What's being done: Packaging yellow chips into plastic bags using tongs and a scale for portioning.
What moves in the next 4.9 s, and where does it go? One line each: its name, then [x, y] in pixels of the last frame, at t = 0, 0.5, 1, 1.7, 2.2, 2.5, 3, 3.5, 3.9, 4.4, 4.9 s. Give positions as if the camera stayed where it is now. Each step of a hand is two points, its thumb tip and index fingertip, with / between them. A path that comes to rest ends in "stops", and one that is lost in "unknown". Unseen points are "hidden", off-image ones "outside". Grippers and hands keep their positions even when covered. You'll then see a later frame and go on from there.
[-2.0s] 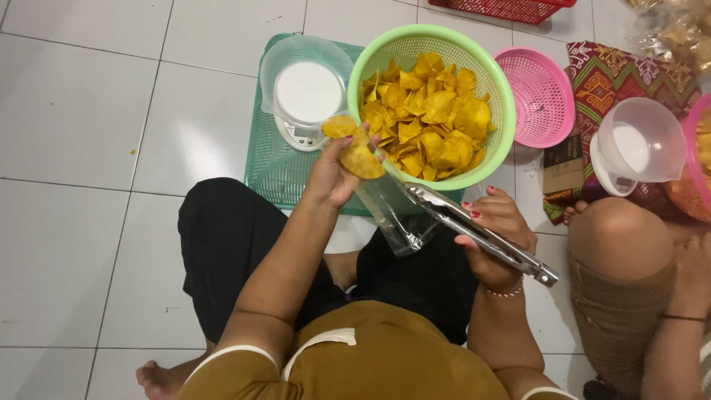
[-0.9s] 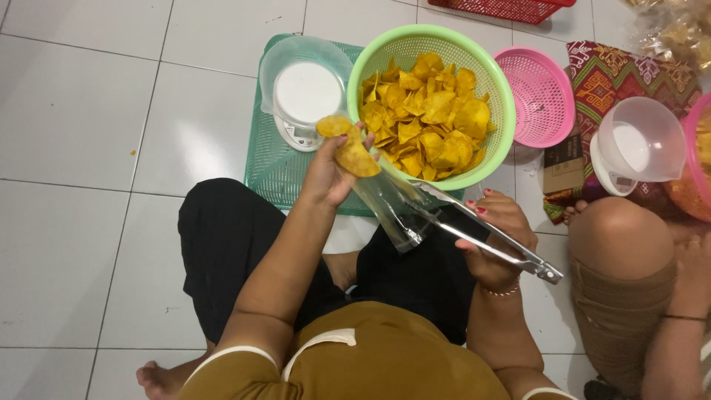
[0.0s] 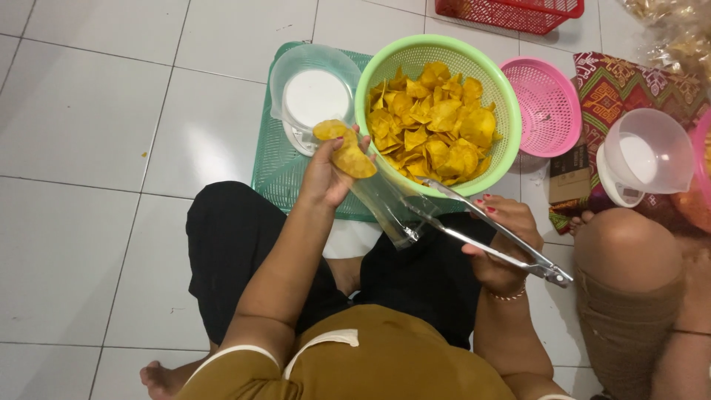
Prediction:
metal tongs: [489, 234] [490, 234] [482, 227] [471, 195] [445, 170] [433, 167] [479, 167] [492, 170] [495, 177] stops
clear plastic bag with chips: [369, 181] [375, 183] [370, 175] [346, 167] stops
left hand: [342, 143]/[344, 130] [325, 133]/[344, 126] [341, 138]/[341, 117] [315, 131]/[329, 120] stops
right hand: [457, 246]/[483, 216] [465, 235]/[480, 218] [458, 230]/[473, 214] [448, 197]/[468, 179] [418, 169]/[440, 157] [408, 167]/[428, 156] [477, 160]/[479, 158] [500, 163]/[492, 167] [504, 169]/[496, 176] [498, 171]/[499, 170] [493, 174]/[500, 168]

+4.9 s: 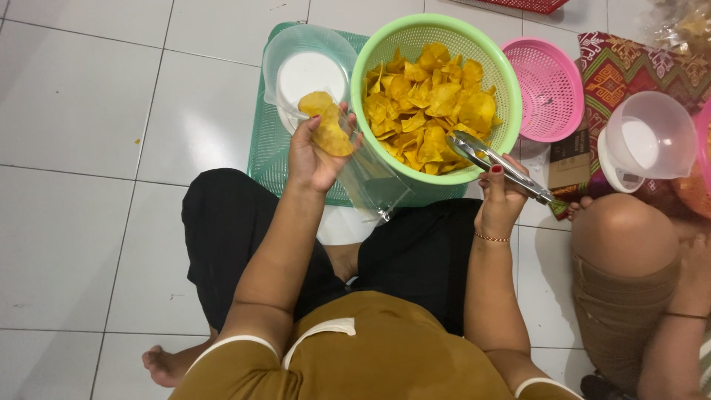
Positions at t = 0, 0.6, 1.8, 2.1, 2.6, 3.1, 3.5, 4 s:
metal tongs: [500, 167] [498, 166] [496, 165] [491, 164] [493, 162] [471, 173] [507, 168] [497, 160]
right hand: [497, 162]/[505, 156] [501, 164]/[508, 155] [469, 172]/[518, 146] [469, 176]/[510, 147] [475, 160]/[499, 148] [446, 178]/[464, 156] [498, 160]/[504, 165] [492, 155]/[497, 155]

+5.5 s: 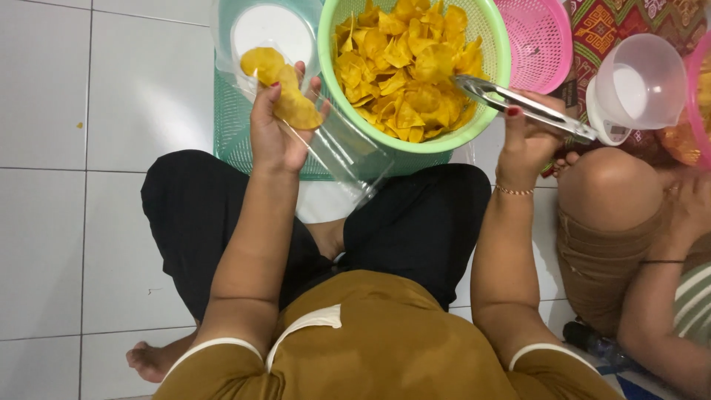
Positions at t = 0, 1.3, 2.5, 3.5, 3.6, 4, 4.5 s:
metal tongs: [524, 108] [451, 162] [430, 166] [403, 158] [402, 157] [405, 157] [432, 166]
clear plastic bag with chips: [313, 123] [327, 120] [332, 114] [333, 107] [333, 105] [332, 107] [277, 97]
yellow chip: [437, 64] [352, 131] [351, 130] [341, 118] [341, 116] [339, 114] [253, 81]
left hand: [278, 89]/[277, 62] [286, 95]/[291, 70] [319, 107]/[309, 69] [356, 118]/[348, 95] [356, 116]/[346, 95] [352, 116]/[355, 100] [259, 85]/[257, 61]
right hand: [509, 106]/[528, 94] [454, 171]/[459, 151] [429, 176]/[439, 159] [413, 160]/[410, 151] [415, 160]/[408, 149] [417, 159]/[409, 147] [430, 188]/[446, 156]

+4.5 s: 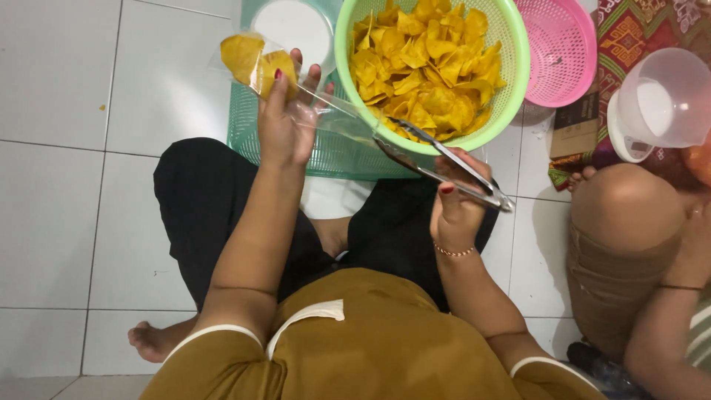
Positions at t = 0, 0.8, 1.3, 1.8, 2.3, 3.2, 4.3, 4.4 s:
metal tongs: [447, 167] [478, 200] [494, 200] [473, 199] [445, 190] [517, 173] [470, 134] [465, 132]
clear plastic bag with chips: [298, 91] [361, 113] [373, 103] [335, 111] [328, 118] [296, 106] [301, 112] [302, 113]
left hand: [282, 78]/[281, 55] [335, 72]/[349, 60] [340, 51]/[362, 41] [292, 62]/[317, 51] [287, 73]/[311, 62] [244, 64]/[266, 53] [256, 70]/[281, 54] [257, 70]/[283, 55]
right hand: [443, 188]/[460, 157] [457, 203]/[476, 188] [463, 207]/[492, 188] [445, 206]/[467, 186] [418, 195]/[440, 176] [500, 175]/[522, 165] [428, 148]/[485, 105] [425, 149]/[477, 105]

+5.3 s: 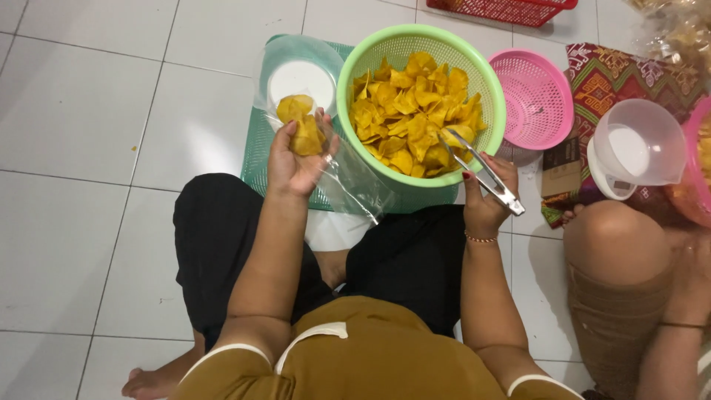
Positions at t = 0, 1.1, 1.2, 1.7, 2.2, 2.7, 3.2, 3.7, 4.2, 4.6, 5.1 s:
metal tongs: [482, 172] [455, 175] [452, 176] [440, 162] [437, 170] [443, 175] [445, 177] [441, 171] [437, 157] [443, 168] [452, 165]
right hand: [460, 170]/[484, 161] [434, 172]/[455, 166] [430, 175]/[455, 165] [421, 159]/[437, 153] [419, 172]/[434, 165] [424, 176]/[439, 168] [425, 185]/[444, 167] [421, 174]/[438, 162] [417, 162]/[438, 146] [423, 169]/[440, 157] [440, 164]/[450, 159]

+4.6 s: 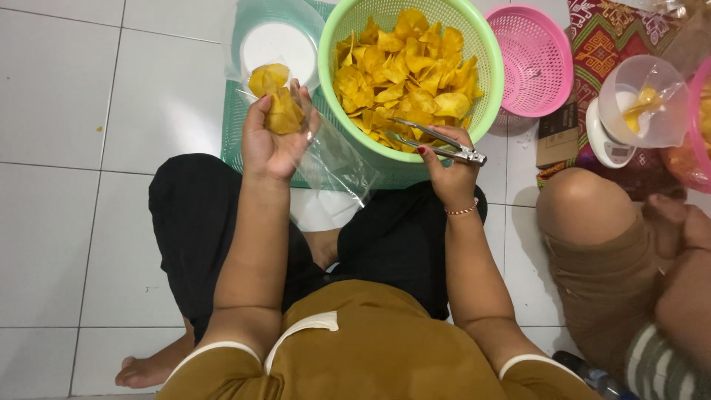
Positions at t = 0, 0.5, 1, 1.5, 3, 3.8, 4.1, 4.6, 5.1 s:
metal tongs: [437, 143] [447, 140] [445, 138] [439, 121] [448, 139] [438, 142] [435, 147] [431, 150] [430, 143]
right hand: [415, 145]/[434, 131] [433, 139]/[445, 132] [429, 137]/[445, 130] [425, 120]/[440, 111] [436, 132]/[453, 131] [421, 139]/[441, 132] [418, 148]/[436, 138] [408, 152]/[434, 135] [409, 145]/[439, 130]

